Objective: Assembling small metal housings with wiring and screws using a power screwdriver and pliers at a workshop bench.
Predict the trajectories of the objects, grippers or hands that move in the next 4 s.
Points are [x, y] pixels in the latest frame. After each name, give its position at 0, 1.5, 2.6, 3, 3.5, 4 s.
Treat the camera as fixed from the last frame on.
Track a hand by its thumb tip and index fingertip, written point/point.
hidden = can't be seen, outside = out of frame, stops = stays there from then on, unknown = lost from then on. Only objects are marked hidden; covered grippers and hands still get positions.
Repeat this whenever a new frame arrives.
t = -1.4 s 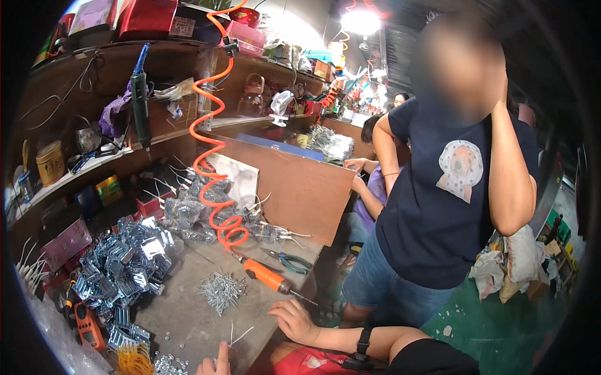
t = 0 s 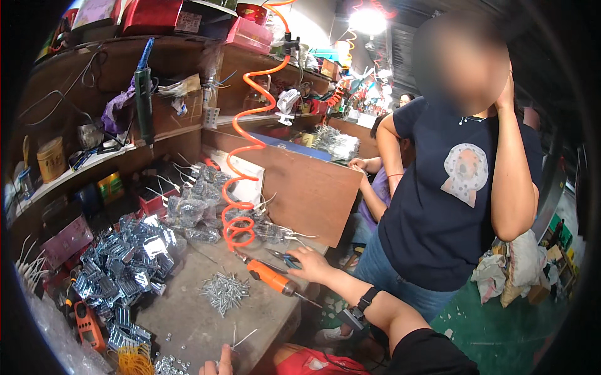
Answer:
green-handled needle-nose pliers: [285, 259] [284, 263] [315, 248] [272, 319] [271, 320] [267, 330]
bubble-wrapped wired plate with metal housing: [230, 356] hidden [226, 366] [228, 369] [232, 368] [234, 367]
left hand: [228, 369]/[226, 346] [224, 369]/[220, 348] [238, 365]/[217, 347] [241, 368]/[219, 357] [246, 372]/[227, 364] [247, 369]/[228, 361]
right hand: [290, 270]/[289, 253] [285, 270]/[288, 256] [316, 254]/[304, 251] [292, 316]/[255, 311] [287, 315]/[257, 312] [278, 332]/[251, 323]

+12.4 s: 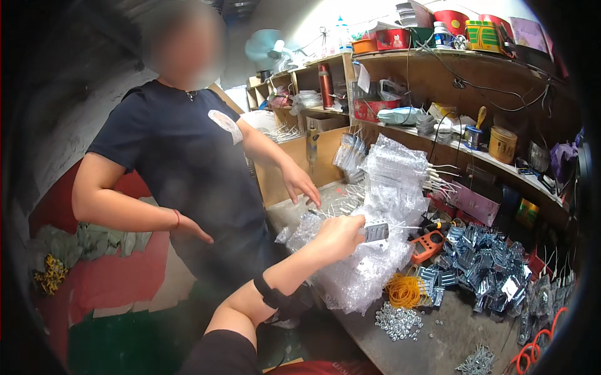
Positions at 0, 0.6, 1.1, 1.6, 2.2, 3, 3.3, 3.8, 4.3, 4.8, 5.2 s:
bubble-wrapped wired plate with metal housing: [362, 233] [365, 238] [396, 344] [450, 330] [365, 293] [371, 318] [422, 350] [424, 282] [399, 360] [374, 271] [303, 214]
left hand: [362, 240]/[358, 229] [363, 242]/[359, 231] [391, 362]/[400, 354] [401, 369]/[437, 362] [368, 326]/[389, 304] [352, 350]/[375, 324] [389, 366]/[418, 343] [413, 315]/[428, 300] [384, 358]/[393, 346] [366, 319]/[359, 260] [305, 221]/[301, 197]

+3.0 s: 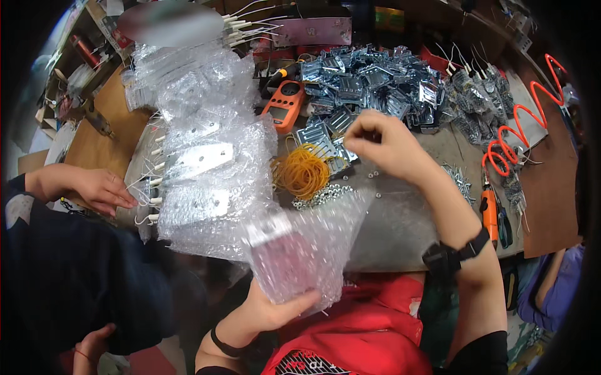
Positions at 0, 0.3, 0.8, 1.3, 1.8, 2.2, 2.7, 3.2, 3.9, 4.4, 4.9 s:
bubble-wrapped wired plate with metal housing: [299, 253] [395, 245] [325, 170] [374, 262] [237, 236] [141, 197] [147, 194] hidden hidden hidden hidden
bubble-wrapped plate with two white wires: hidden hidden hidden hidden hidden hidden hidden hidden [244, 205] [351, 252] [361, 261]
left hand: [319, 302]/[310, 254] [376, 292]/[380, 238] [350, 228]/[347, 180] [356, 271]/[352, 251] [296, 301]/[207, 230] [149, 201]/[125, 183] [158, 204]/[137, 181] [147, 193]/[142, 177] [236, 204]/[249, 146] [366, 238]/[360, 199] [375, 240]/[379, 222]
right hand: [349, 146]/[352, 141] [427, 204]/[405, 191] [506, 223]/[461, 171] [389, 273]/[375, 262] [330, 312]/[305, 260] [370, 262]/[355, 239] [323, 243]/[305, 233] [187, 210]/[189, 197] [312, 229]/[296, 228] [432, 180]/[431, 176] [433, 96]/[434, 91]

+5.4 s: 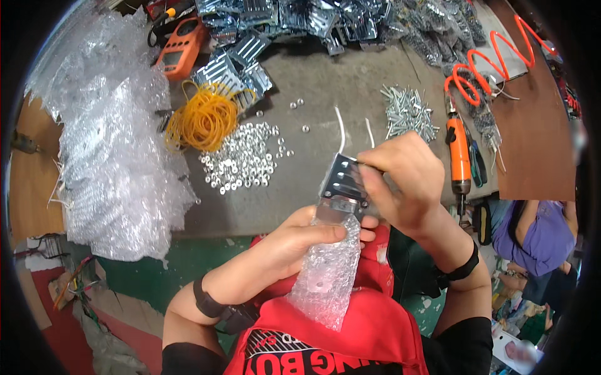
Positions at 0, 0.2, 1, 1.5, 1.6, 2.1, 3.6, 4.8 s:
bubble-wrapped plate with two white wires: [331, 255] [336, 262] [307, 214] [318, 203] [322, 203] [332, 212] [348, 237] hidden
ribbed metal housing bracket: [346, 183] [349, 207] [312, 144] [316, 134] [323, 138] [337, 148] [354, 148] hidden
long silver screw: hidden hidden [419, 135] [413, 148] [413, 158] [411, 156] [347, 177] hidden
left hand: [347, 222]/[364, 212] [350, 250]/[371, 226] [285, 149]/[332, 166] [290, 136]/[335, 147] [293, 138]/[337, 150] [314, 151]/[348, 167] [359, 201]/[361, 183] [266, 83]/[263, 73]
right hand: [368, 165]/[368, 159] [366, 192]/[365, 184] [406, 155]/[416, 140] [417, 157]/[421, 142] [418, 165]/[418, 146] [418, 157]/[417, 153] [355, 190]/[366, 184] unknown

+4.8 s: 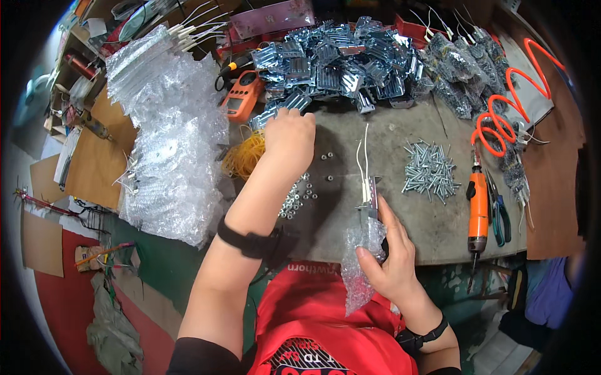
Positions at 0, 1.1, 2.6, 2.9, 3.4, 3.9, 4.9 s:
orange power screwdriver: [478, 211] [478, 211] [478, 211] [478, 211] [478, 211] [478, 211] [487, 221]
bubble-wrapped plate with two white wires: hidden [369, 249] [367, 247] [364, 247] [361, 249] [355, 247] [355, 253]
ribbed metal housing bracket: hidden [384, 193] [382, 192] [379, 193] [375, 195] [363, 202] [360, 207]
ribbed metal housing bracket: [296, 103] [354, 197] [368, 194] [366, 191] [363, 192] [356, 202] [353, 206]
orange coiled air hose: [512, 103] [512, 103] [512, 103] [512, 103] [512, 103] [512, 103] [549, 147]
left hand: [307, 137]/[305, 127] [338, 187]/[337, 180] [355, 178]/[359, 172] [357, 186]/[355, 179] [359, 187]/[353, 183] [351, 243]/[351, 212] [354, 254]/[349, 217]

